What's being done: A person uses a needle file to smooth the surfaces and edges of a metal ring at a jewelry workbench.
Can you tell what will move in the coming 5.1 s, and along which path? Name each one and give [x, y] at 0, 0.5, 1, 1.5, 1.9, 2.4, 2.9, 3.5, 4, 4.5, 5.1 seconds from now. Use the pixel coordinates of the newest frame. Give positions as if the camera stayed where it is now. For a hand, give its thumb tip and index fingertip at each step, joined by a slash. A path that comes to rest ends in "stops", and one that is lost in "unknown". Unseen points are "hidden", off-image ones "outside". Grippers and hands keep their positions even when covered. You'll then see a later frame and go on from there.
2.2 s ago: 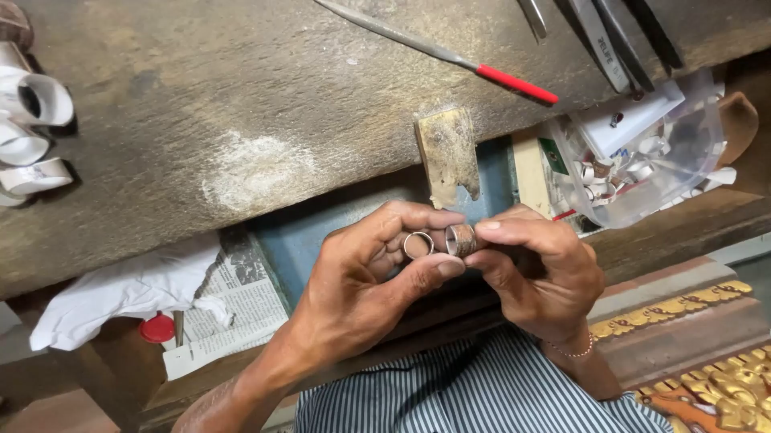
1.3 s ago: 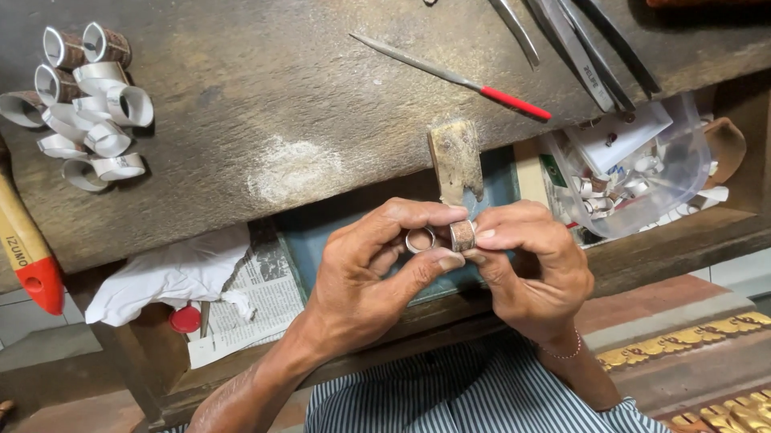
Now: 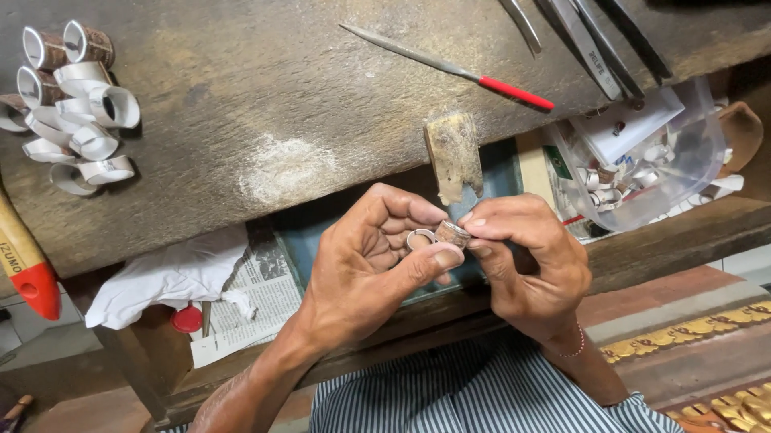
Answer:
patterned silver ring: [420, 241] [420, 239] [415, 237] [415, 235] [414, 238] [407, 244] [404, 246] [412, 242] [417, 240] stops
left hand: [454, 258]/[435, 223] [454, 259]/[432, 224] [450, 257]/[437, 216] [449, 259]/[444, 217] [448, 256]/[451, 213] [438, 258]/[456, 209] [436, 260]/[453, 217] [442, 254]/[444, 222] [453, 254]/[445, 219] [454, 255]/[453, 227] [455, 254]/[451, 221]
right hand: [481, 238]/[479, 231] [479, 234]/[477, 226] [472, 246]/[473, 227] [470, 250]/[474, 227] [471, 252]/[486, 219] [461, 260]/[481, 229] [461, 260]/[475, 225] [460, 255]/[468, 218] [486, 240]/[461, 217] [469, 233]/[463, 219] [462, 238]/[466, 212]

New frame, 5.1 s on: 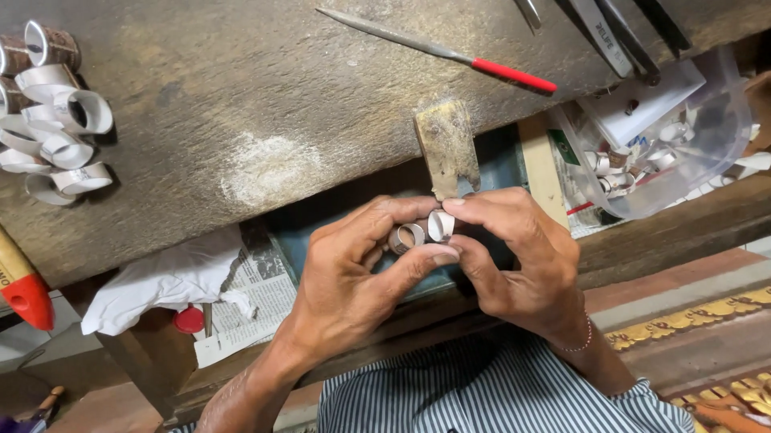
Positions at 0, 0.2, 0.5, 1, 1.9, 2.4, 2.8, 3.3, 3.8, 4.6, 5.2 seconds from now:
patterned silver ring: [441, 226] [439, 225] [437, 225] [432, 224] [446, 230] [442, 227] [440, 228] [439, 230] [346, 222] [123, 159] [123, 159]
patterned silver ring: [407, 238] [407, 236] [405, 235] [400, 230] [416, 224] [413, 218] [408, 221] [399, 236] [390, 257] [407, 236] [423, 216]
red-handled needle file: [438, 51] [438, 51] [438, 51] [438, 51] [438, 51] [438, 51] [438, 51] [438, 51] [438, 51] [438, 51] [447, 64]
left hand: [448, 254]/[443, 218] [448, 250]/[440, 214] [445, 252]/[439, 214] [442, 250]/[427, 210] [443, 255]/[429, 209] [442, 256]/[433, 207] [441, 258]/[429, 208] [435, 262]/[424, 224] [402, 281]/[419, 243] [414, 248]/[403, 248] [430, 245]/[413, 235]
right hand: [456, 235]/[459, 208] [454, 234]/[457, 206] [452, 232]/[454, 204] [466, 239]/[456, 220] [468, 227]/[463, 204] [479, 225]/[472, 203] [475, 230]/[469, 205] [447, 247]/[447, 220] [325, 266]/[285, 226] [294, 110]/[246, 81] [459, 71]/[439, 64]

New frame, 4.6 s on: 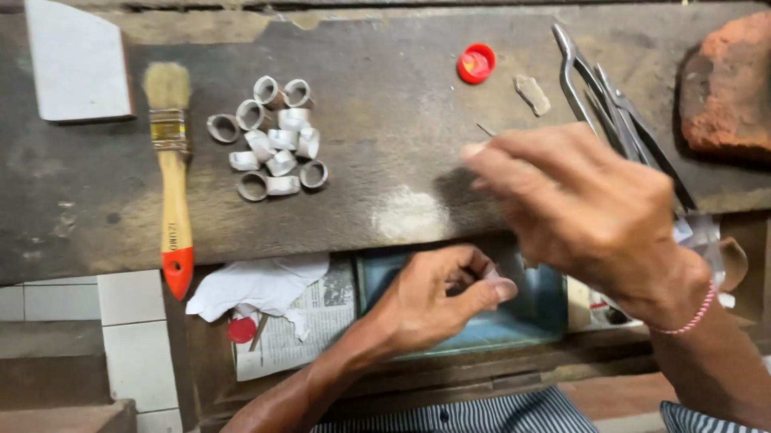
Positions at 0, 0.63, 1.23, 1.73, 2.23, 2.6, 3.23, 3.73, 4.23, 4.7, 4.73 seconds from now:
patterned silver ring: [505, 280] [525, 266] [528, 271] [514, 262] [511, 261] stops
red-handled needle file: [485, 130] [567, 163] [560, 164] [563, 175] [560, 178] stops
left hand: [508, 290]/[494, 289] [529, 289]/[515, 279] [531, 295]/[518, 246] [520, 288]/[515, 246] [518, 283]/[514, 246] [520, 286]/[513, 245] [514, 286]/[510, 246] [515, 284]/[512, 250] [501, 262]/[507, 250] [513, 283]/[496, 252] [514, 286]/[494, 252]
right hand: [484, 175]/[471, 153] [582, 177]/[566, 169] [574, 178]/[563, 170] [584, 180]/[572, 169] [584, 180]/[570, 169] [584, 182]/[568, 172] [580, 182]/[568, 173] [579, 187]/[565, 171] [581, 180]/[565, 173] [584, 176]/[568, 174] [584, 175]/[567, 174]

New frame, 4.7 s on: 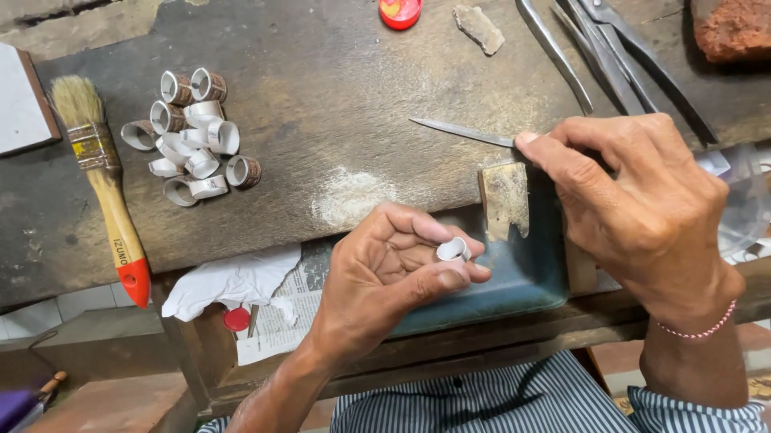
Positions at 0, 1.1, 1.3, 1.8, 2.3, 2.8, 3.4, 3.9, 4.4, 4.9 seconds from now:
patterned silver ring: [453, 250] [456, 248] [404, 230] [334, 215] [340, 206] [344, 210] [335, 217] [336, 214] [340, 206] [341, 205]
red-handled needle file: [513, 143] [513, 148] [518, 150] [439, 276] [415, 233] stops
left hand: [461, 279]/[441, 240] [471, 276]/[446, 226] [413, 247]/[396, 216] [341, 225]/[328, 200] [339, 218]/[324, 197] [351, 227]/[325, 198] [342, 233]/[319, 205] [347, 229]/[319, 200] [351, 223]/[320, 193] [350, 222]/[324, 192]
right hand: [546, 135]/[523, 137] [545, 138]/[524, 140] [554, 142]/[527, 137] [464, 302]/[447, 275] [458, 269]/[423, 243] [439, 272]/[428, 237] [437, 274]/[424, 237] [431, 270]/[421, 232] [437, 264]/[420, 229] [449, 258]/[425, 227]

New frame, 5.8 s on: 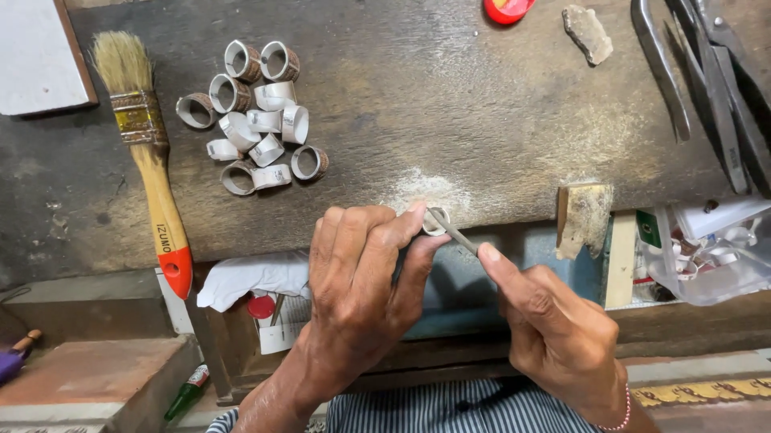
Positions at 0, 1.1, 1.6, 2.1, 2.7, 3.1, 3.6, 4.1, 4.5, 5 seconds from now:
red-handled needle file: [478, 253] [463, 237] [474, 252] [459, 232] [450, 229] [475, 249] [484, 238] [478, 251] [459, 226] [437, 217]
left hand: [438, 233]/[421, 213] [434, 233]/[414, 219] [435, 236]/[414, 221] [439, 233]/[419, 224] [431, 237]/[416, 227] stops
right hand: [509, 285]/[489, 253] [498, 273]/[476, 241] [512, 280]/[486, 254] [502, 261]/[472, 235] [491, 254]/[464, 228] [513, 278]/[488, 251] [521, 269]/[498, 237] [515, 280]/[488, 252] [502, 257]/[471, 229] [476, 247]/[451, 220]

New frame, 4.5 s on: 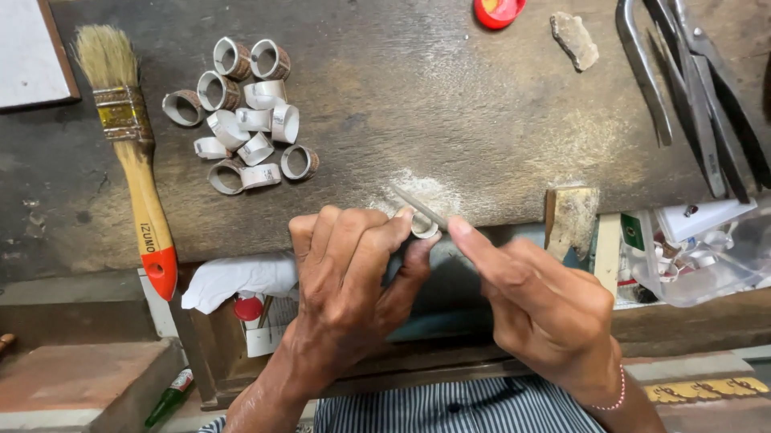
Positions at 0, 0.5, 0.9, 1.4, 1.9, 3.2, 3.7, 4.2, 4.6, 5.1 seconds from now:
patterned silver ring: [423, 224] [420, 225] [422, 223] [420, 223] [420, 222] [421, 220] [423, 222] [426, 231] [485, 296] [464, 268]
red-handled needle file: [448, 226] [427, 217] [462, 249] [465, 251] [465, 255] [448, 220] [453, 228] [483, 233] [530, 289] [513, 287]
left hand: [425, 238]/[408, 229] [420, 235]/[406, 230] [422, 235]/[405, 229] [422, 236]/[406, 226] [420, 237]/[402, 231] [422, 230]/[404, 227] [422, 231]/[405, 229] [435, 247]/[411, 240] [485, 319]/[472, 288] [455, 290]/[464, 249]
right hand: [491, 257]/[460, 229] [466, 247]/[441, 220] [500, 274]/[470, 249] [502, 276]/[475, 250] [503, 280]/[473, 253] [481, 257]/[461, 222] [485, 266]/[466, 229] [497, 253]/[488, 213] [504, 291]/[498, 267] [494, 283]/[499, 269]

